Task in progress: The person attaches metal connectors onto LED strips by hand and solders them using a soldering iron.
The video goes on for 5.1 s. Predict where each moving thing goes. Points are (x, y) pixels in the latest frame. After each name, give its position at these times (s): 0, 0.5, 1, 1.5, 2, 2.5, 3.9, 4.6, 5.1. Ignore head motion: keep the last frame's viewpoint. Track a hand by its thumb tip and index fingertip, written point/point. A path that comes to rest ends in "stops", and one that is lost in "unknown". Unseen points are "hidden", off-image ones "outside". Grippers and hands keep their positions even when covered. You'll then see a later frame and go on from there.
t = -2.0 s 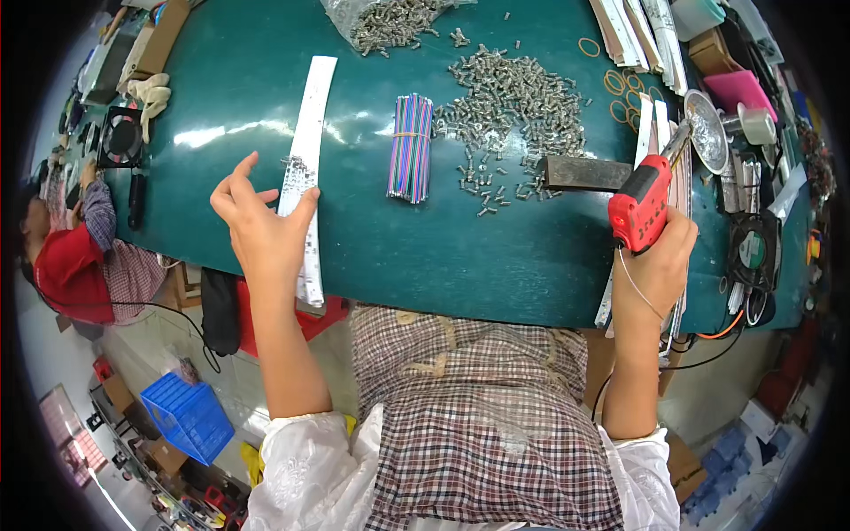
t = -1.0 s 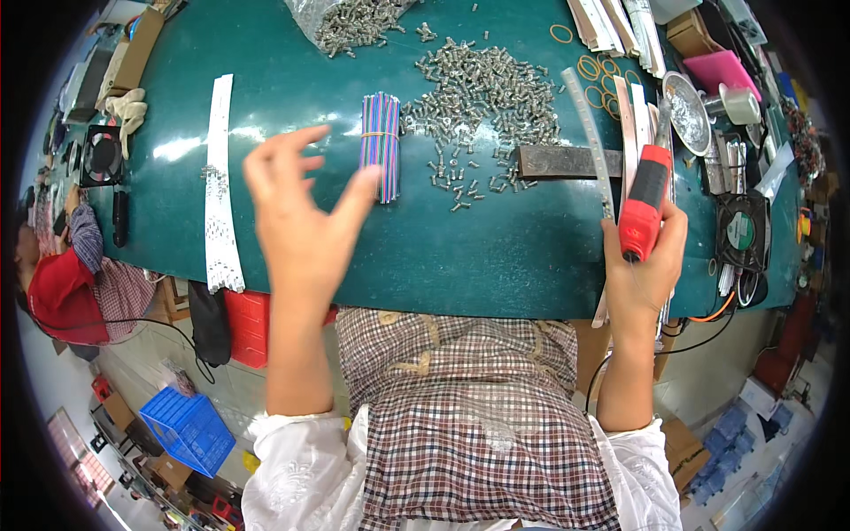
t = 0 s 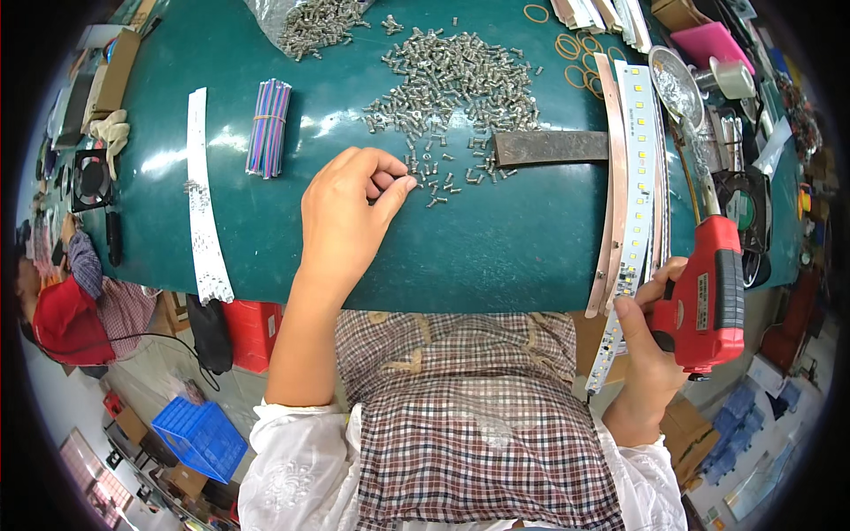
red soldering gun: (711, 289) (665, 260) (638, 251) (639, 250) (626, 258) (655, 333) (617, 353) (669, 367) (637, 362)
white LED strip: (639, 212) (579, 220) (553, 221) (552, 223) (543, 223) (533, 214) (535, 212) stops
small metal connector: (410, 177) (487, 213) (538, 241) (538, 238) (534, 234) hidden hidden hidden hidden
left hand: (402, 182)/(393, 174) (476, 211)/(478, 186) (525, 237)/(527, 222) (530, 239)/(528, 224) (532, 228)/(533, 219) (512, 217)/(504, 195) (516, 216)/(529, 197) stops
right hand: (614, 304)/(665, 261) (569, 290)/(615, 243) (550, 278)/(588, 243) (548, 280)/(587, 243) (541, 277)/(584, 244) (599, 334)/(601, 317) (569, 365)/(578, 342) (616, 361)/(624, 341) (587, 367)/(593, 362)

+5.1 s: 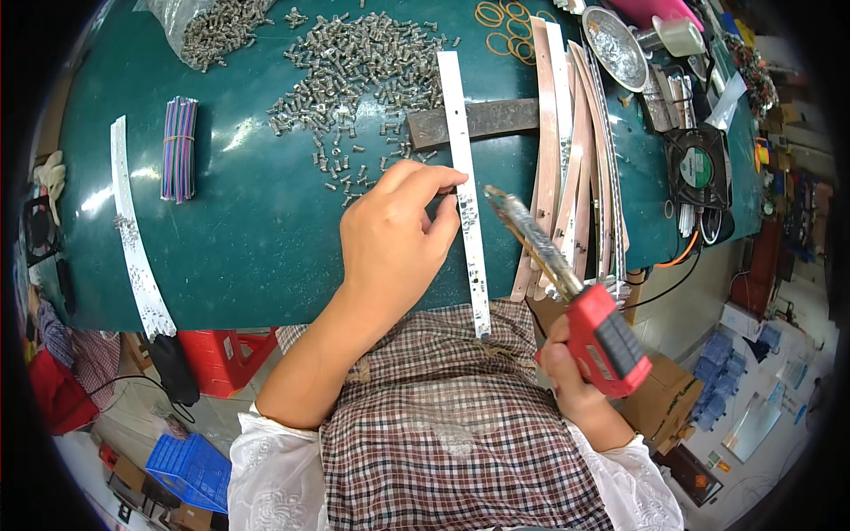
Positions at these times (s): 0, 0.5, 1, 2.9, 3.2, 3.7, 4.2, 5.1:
red soldering gun: (600, 337) (577, 328) (665, 330) (659, 282) (655, 375) (616, 179) (584, 146) (716, 213)
white LED strip: (467, 194) (465, 193) (464, 195) (532, 278) (532, 278) (479, 217) (499, 181) (504, 171)
left hand: (446, 202)/(455, 182) (446, 202)/(455, 182) (446, 207)/(456, 184) (581, 382)/(581, 343) (563, 404)/(585, 368) (474, 302)/(488, 254) (507, 294)/(522, 235) (354, 165)/(350, 155)
right hand: (546, 349)/(552, 343) (523, 346)/(528, 324) (619, 340)/(622, 309) (586, 411)/(607, 374) (589, 423)/(590, 325) (582, 221)/(641, 194) (571, 184)/(604, 158) (632, 220)/(668, 201)

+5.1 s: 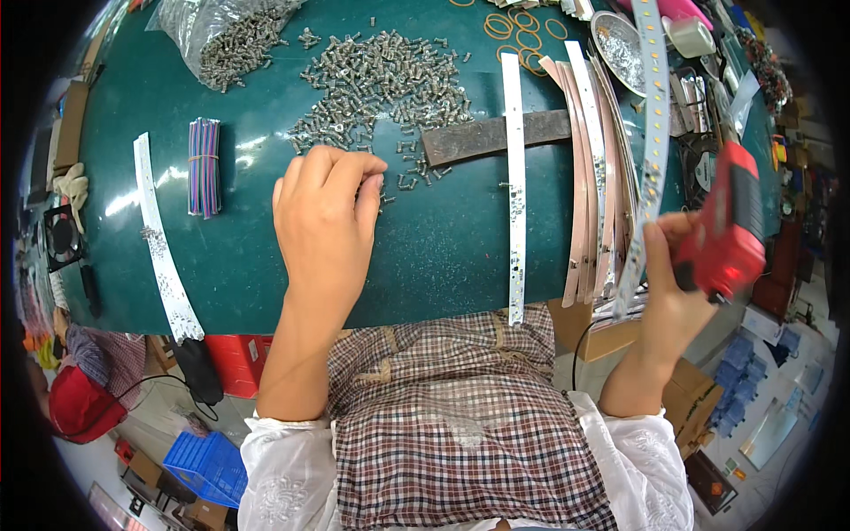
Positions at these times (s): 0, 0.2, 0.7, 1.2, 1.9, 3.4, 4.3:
red soldering gun: (728, 223) (738, 274) (641, 250) (616, 252) (597, 257) (594, 334) (625, 345)
white LED strip: (656, 146) (664, 188) (536, 200) (513, 212) (504, 216) (480, 197) (477, 196)
small metal connector: hidden (383, 167) (469, 219) (505, 235) (499, 232) (468, 195) hidden
left hand: (374, 180)/(370, 170) (370, 173)/(369, 162) (448, 214)/(446, 198) (494, 236)/(484, 219) (491, 229)/(490, 213) (459, 205)/(466, 187) (459, 203)/(469, 186)
right hand: (645, 230)/(680, 211) (647, 284)/(692, 254) (552, 285)/(568, 269) (528, 291)/(549, 266) (518, 297)/(541, 266) (544, 350)/(548, 332) (569, 347)/(574, 333)

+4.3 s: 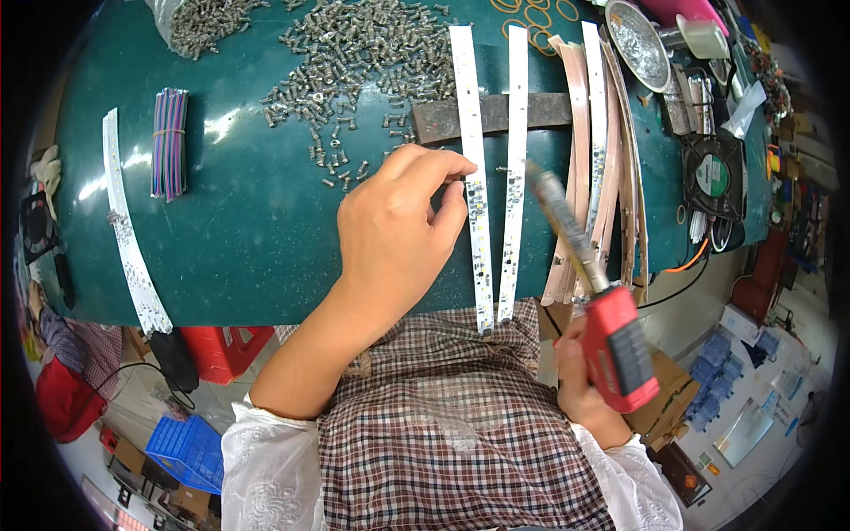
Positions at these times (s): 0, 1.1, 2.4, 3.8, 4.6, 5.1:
red soldering gun: (616, 345) (604, 156) (697, 236) (631, 231) (608, 247) (635, 327)
white LED strip: hidden hidden (596, 206) (527, 212) (494, 213) (457, 191)
left hand: (451, 188)/(463, 170) (344, 150)/(329, 146) (481, 218)/(490, 210) (499, 245)/(491, 220) (480, 225)/(462, 204) (436, 194)/(438, 178)
right hand: (558, 344)/(564, 331) (585, 192)/(626, 164) (592, 269)/(629, 234) (526, 274)/(562, 233) (509, 276)/(555, 234) (569, 337)/(581, 298)

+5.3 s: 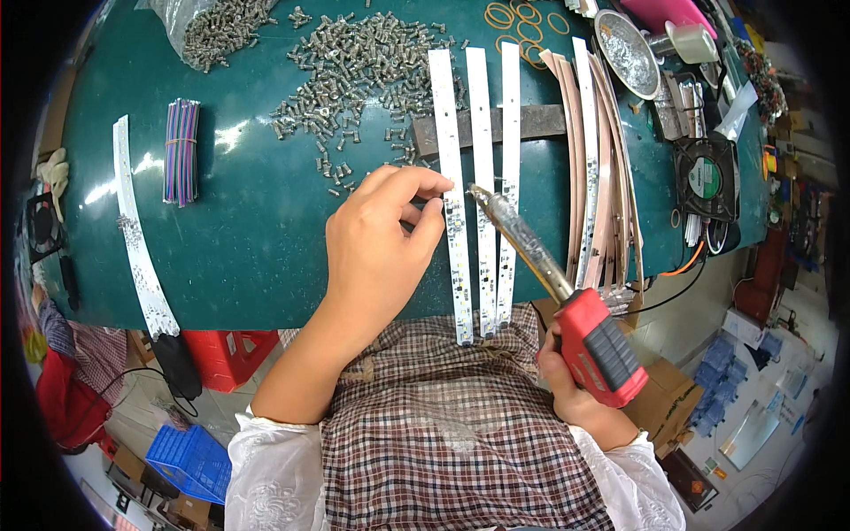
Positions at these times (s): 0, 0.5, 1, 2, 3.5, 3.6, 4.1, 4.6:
red soldering gun: (595, 342) (572, 333) (572, 333) (635, 173) (718, 258) (715, 270) (655, 271) (647, 266)
white LED strip: hidden hidden hidden hidden (618, 216) (601, 226) (531, 219) (522, 220)
right hand: (536, 359)/(544, 333) (524, 351)/(528, 329) (523, 352)/(529, 326) (602, 196)/(645, 180) (634, 265)/(679, 234) (615, 285)/(664, 247) (547, 292)/(596, 247) (538, 292)/(586, 246)

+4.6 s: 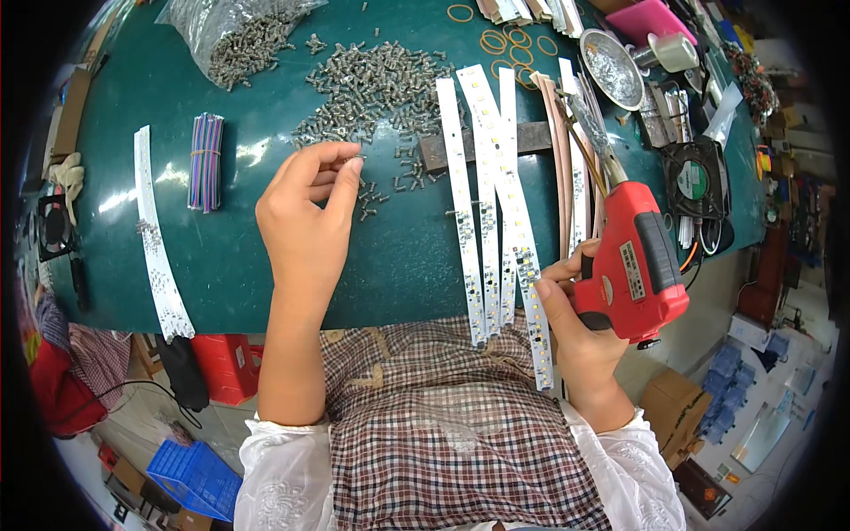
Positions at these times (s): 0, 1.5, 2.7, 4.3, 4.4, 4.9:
red soldering gun: (636, 260) (629, 259) (612, 255) (562, 334) (561, 333) (567, 336)
white LED strip: (519, 226) (513, 227) (504, 226) (434, 212) stops
small metal connector: hidden hidden (494, 251) (424, 207) stops
left hand: (353, 161)/(348, 155) (379, 203)/(377, 193) (487, 250)/(479, 231) (416, 216)/(418, 193) (416, 216)/(418, 194) (416, 215)/(425, 198)
right hand: (537, 291)/(579, 246) (535, 293)/(572, 246) (525, 283)/(562, 240) (515, 359)/(517, 338) stops

